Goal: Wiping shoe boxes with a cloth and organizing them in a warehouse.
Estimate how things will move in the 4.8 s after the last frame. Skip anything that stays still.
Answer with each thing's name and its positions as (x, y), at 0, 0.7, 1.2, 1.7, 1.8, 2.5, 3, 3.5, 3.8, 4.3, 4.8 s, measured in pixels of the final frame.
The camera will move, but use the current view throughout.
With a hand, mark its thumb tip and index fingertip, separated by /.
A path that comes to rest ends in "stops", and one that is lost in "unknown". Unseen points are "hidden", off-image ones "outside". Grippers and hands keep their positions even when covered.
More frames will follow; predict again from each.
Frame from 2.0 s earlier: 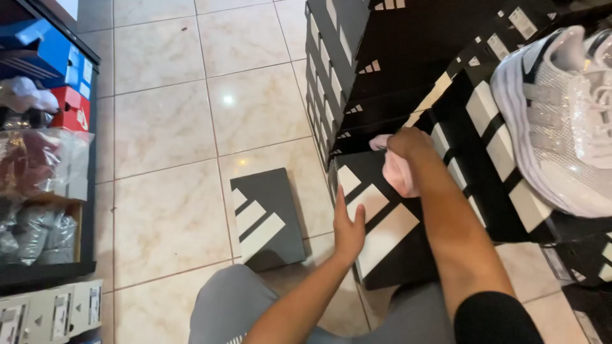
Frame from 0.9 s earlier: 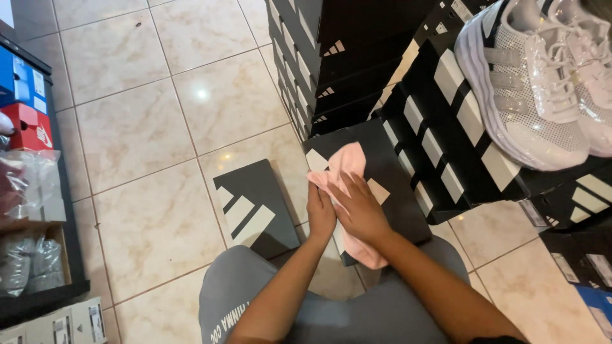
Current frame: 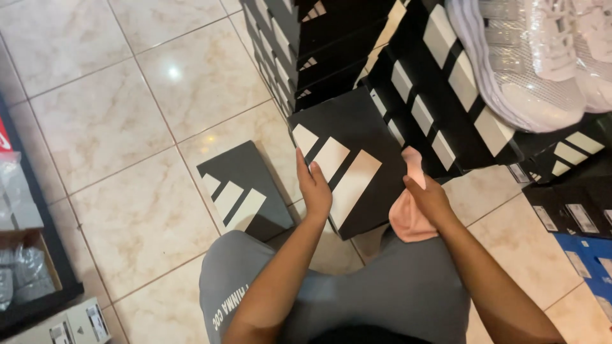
pink cloth: (409, 205) (346, 240) (401, 197) (361, 103) (358, 103) (306, 122) (356, 147) (357, 159) (353, 173) (340, 161) (337, 173)
black Adidas shoe box: (350, 162) (355, 158) (353, 161) (357, 171) (362, 173) (355, 166) (360, 167) (363, 167) stops
left hand: (314, 166)/(297, 150) (323, 168)/(302, 154) (325, 168)/(306, 153) (327, 169)/(309, 153) (330, 169)/(311, 153) (324, 168)/(310, 152) (324, 173)/(311, 153) (330, 167)/(324, 154) (317, 162)/(310, 152) (318, 172)/(314, 155) (324, 184)/(323, 180)
right hand: (403, 178)/(408, 179) (379, 231)/(367, 227) (395, 202)/(419, 187) (352, 125)/(356, 100) (334, 121)/(329, 104) (315, 131)/(310, 123) (351, 165)/(339, 143) (342, 180)/(339, 156) (382, 169)/(380, 152) (375, 162)/(382, 146) (368, 161)/(379, 142)

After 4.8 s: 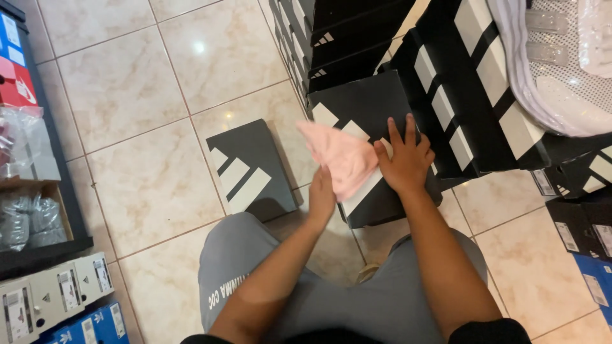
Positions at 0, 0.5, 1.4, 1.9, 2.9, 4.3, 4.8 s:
pink cloth: (341, 156) (329, 123) (393, 103) (398, 71) (434, 155) (295, 201) (250, 197)
black Adidas shoe box: (375, 148) (377, 152) (378, 139) (376, 134) (378, 133) (351, 159) (346, 175)
left hand: (325, 168)/(327, 163) (322, 140)/(326, 129) (418, 109)/(400, 75) (414, 94)/(381, 59) (434, 149)/(430, 123) (315, 171)/(313, 174) (262, 154)/(271, 171)
right hand: (376, 143)/(390, 122) (372, 147)/(392, 124) (481, 194)/(460, 121) (494, 193)/(477, 113) (509, 176)/(486, 106) (336, 172)/(351, 139) (345, 187)/(336, 166)

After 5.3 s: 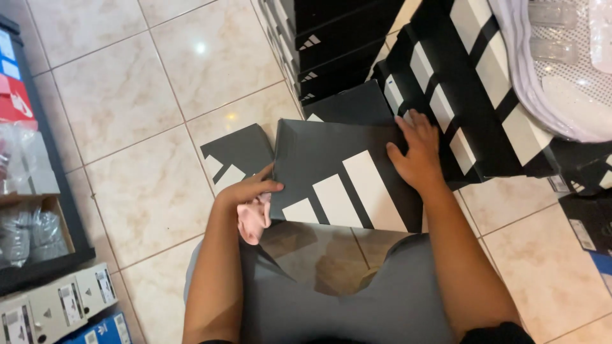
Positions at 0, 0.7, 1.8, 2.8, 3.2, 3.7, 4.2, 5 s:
pink cloth: (253, 219) (251, 234) hidden hidden outside (611, 134) (593, 101) (595, 105)
black Adidas shoe box: (346, 176) (336, 163) hidden hidden hidden outside outside outside
left hand: (286, 187)/(281, 163) (282, 191)/(274, 175) unknown
right hand: (389, 146)/(396, 119) (393, 149)/(405, 142) unknown

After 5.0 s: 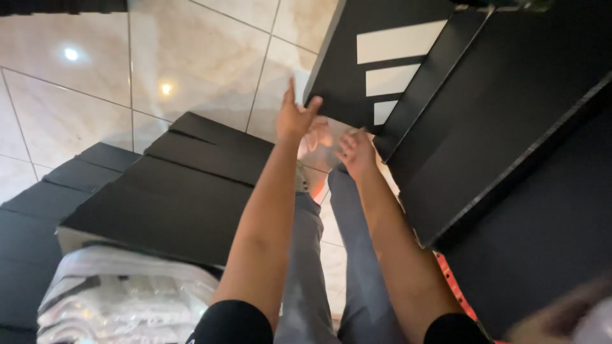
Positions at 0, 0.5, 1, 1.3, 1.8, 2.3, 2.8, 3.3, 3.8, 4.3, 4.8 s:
pink cloth: (316, 137) (342, 179) outside outside (183, 316) (223, 221) (219, 222) (214, 239) (208, 210) (212, 211) (169, 207)
black Adidas shoe box: (164, 333) (164, 333) (164, 333) (164, 333) (164, 333) (164, 333) (161, 328) (172, 320) (166, 330) (166, 336) (175, 315)
left hand: (320, 99)/(292, 78) (329, 187)/(330, 169) outside outside outside (176, 224)/(155, 226) (169, 226)/(150, 223) (172, 224)/(162, 216) (168, 227)/(157, 221) (165, 230)/(159, 228) (164, 228)/(161, 220)
right hand: (362, 128)/(358, 131) (345, 199)/(362, 167) (314, 341)/(313, 326) outside (190, 326)/(188, 307) (229, 234)/(210, 227) (238, 241)/(217, 233) (225, 254)/(213, 248) (217, 229)/(200, 213) (223, 219)/(207, 213) (182, 219)/(162, 210)

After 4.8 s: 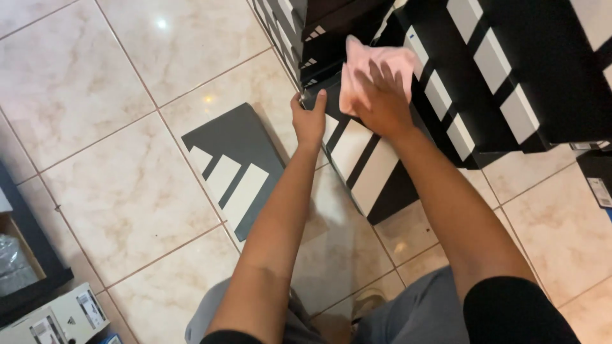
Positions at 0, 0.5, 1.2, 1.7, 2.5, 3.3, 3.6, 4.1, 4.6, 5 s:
pink cloth: (376, 75) (358, 71) (371, 66) (416, 128) (435, 158) (430, 165) (441, 183) (352, 160) (342, 145) (336, 157)
black Adidas shoe box: (375, 143) (339, 138) (326, 130) (330, 132) (329, 124) (357, 116) (377, 130) (373, 149) (358, 151) (339, 150)
left hand: (322, 94)/(300, 94) (305, 95)/(287, 87) (301, 91)/(285, 79) (294, 87)/(292, 81) (292, 82)/(302, 92) (299, 86)/(305, 96) (305, 88)/(310, 99) (308, 92)/(311, 94) (370, 187)/(375, 161) (346, 175)/(325, 157)
right hand: (355, 103)/(358, 73) (343, 66)/(352, 78) (370, 78)/(386, 76) (409, 139)/(420, 142) (431, 166)/(437, 162) (432, 162)/(417, 160) (445, 183)/(436, 172) (372, 172)/(370, 140) (362, 158)/(365, 128) (358, 160)/(365, 129)

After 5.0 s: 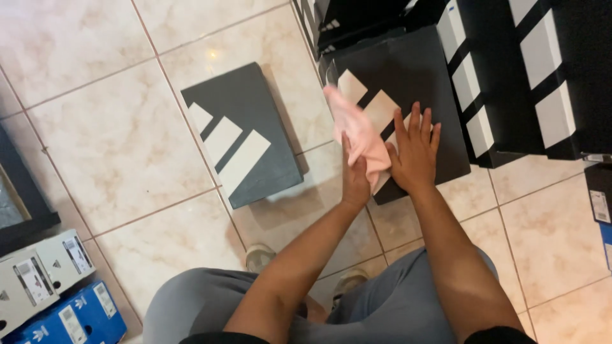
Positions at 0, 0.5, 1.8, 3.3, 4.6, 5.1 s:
pink cloth: (359, 136) (339, 105) (383, 130) (522, 76) (486, 142) (327, 126)
black Adidas shoe box: (400, 113) (399, 115) (406, 134) (430, 111) (421, 107) (443, 126)
left hand: (366, 156)/(347, 134) (345, 119)/(320, 74) (402, 108)/(391, 107) (549, 102)/(544, 61) (493, 168)/(501, 146) (321, 102)/(328, 102)
right hand: (384, 143)/(396, 112) (379, 145)/(400, 112) (442, 172)/(436, 131) (549, 212)/(589, 144) (548, 195)/(584, 122) (562, 204)/(585, 129)

